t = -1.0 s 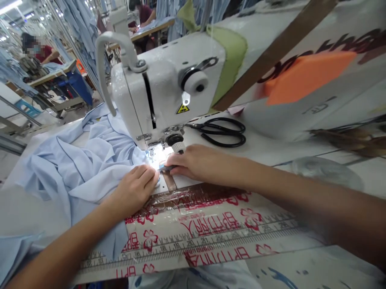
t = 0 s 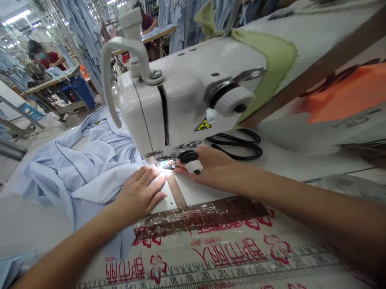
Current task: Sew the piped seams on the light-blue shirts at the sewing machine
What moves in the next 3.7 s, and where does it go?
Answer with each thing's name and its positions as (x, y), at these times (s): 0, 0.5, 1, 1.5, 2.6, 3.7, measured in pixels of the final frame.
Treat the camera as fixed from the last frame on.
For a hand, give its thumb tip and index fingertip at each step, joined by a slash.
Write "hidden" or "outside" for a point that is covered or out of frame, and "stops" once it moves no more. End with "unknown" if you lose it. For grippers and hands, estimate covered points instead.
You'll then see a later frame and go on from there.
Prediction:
light-blue piped shirt: (84, 173) (82, 167) (80, 174) (63, 168) (42, 221) (45, 220)
large black scissors: (234, 144) (234, 144) (234, 144) (234, 144) hidden (168, 258)
small dark thread snips: (171, 169) (172, 173) (171, 171) (187, 210) hidden hidden
left hand: (166, 195)/(168, 178) (163, 190)/(165, 177) (158, 185)/(164, 176) (114, 165)/(117, 171) (101, 251)/(107, 231) (116, 241)/(121, 227)
right hand: (177, 167)/(183, 171) (176, 173)/(181, 172) (177, 171)/(179, 170) (165, 206)/(169, 200) unknown

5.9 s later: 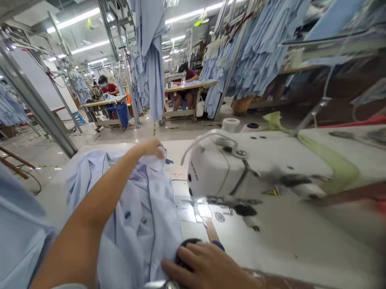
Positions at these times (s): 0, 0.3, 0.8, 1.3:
light-blue piped shirt: (133, 213) (130, 273) outside outside
large black scissors: (190, 250) outside outside outside
left hand: (170, 149)/(166, 149) (162, 213)/(159, 201) (190, 247)/(180, 232) (199, 263)/(202, 252)
right hand: outside/(165, 268) outside/(203, 250) outside/(219, 255) (224, 288)/(219, 257)

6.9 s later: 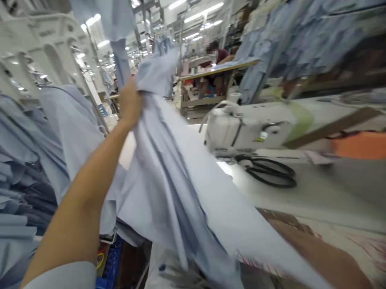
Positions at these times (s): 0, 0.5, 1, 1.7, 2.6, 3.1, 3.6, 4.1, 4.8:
light-blue piped shirt: hidden (143, 169) (134, 165) (144, 176) (158, 167) (159, 171) (148, 189) (142, 192) (158, 185)
small dark thread snips: hidden hidden (253, 208) (193, 173) (181, 176) hidden hidden hidden (186, 148)

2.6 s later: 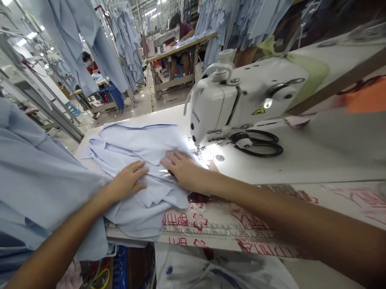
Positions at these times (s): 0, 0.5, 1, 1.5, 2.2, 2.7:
light-blue piped shirt: (142, 169) (144, 172) (137, 196) (129, 208) (146, 199) (142, 199)
small dark thread snips: (169, 173) hidden hidden hidden (168, 144) (158, 118)
left hand: (145, 186)/(148, 173) (150, 179)/(154, 164) (147, 140)/(149, 135) (144, 192)/(143, 187) (137, 131)/(136, 140) (125, 127)/(129, 131)
right hand: (180, 172)/(162, 163) (162, 142)/(156, 137) unknown

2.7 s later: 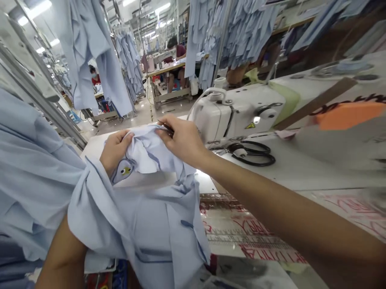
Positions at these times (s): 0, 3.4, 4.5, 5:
light-blue piped shirt: (151, 205) (190, 202) hidden hidden
small dark thread snips: (167, 129) (235, 139) hidden hidden
left hand: (135, 135)/(138, 139) (180, 118)/(169, 136) unknown
right hand: (157, 131)/(160, 129) (224, 138)/(224, 135) unknown

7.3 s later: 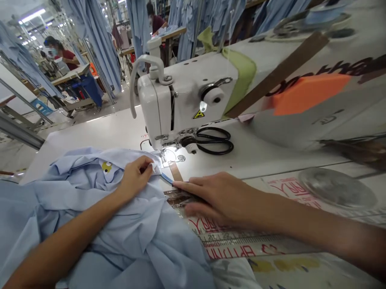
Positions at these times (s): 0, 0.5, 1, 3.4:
light-blue piped shirt: (115, 217) (113, 207) (113, 208) (108, 207)
small dark thread snips: (187, 195) (175, 173) (173, 172) hidden
left hand: (153, 166)/(154, 169) (151, 165)/(150, 168) (151, 164)/(150, 167) outside/(112, 287)
right hand: (184, 204)/(173, 182) (172, 176)/(169, 175) (171, 174)/(168, 175) (156, 276)/(137, 281)

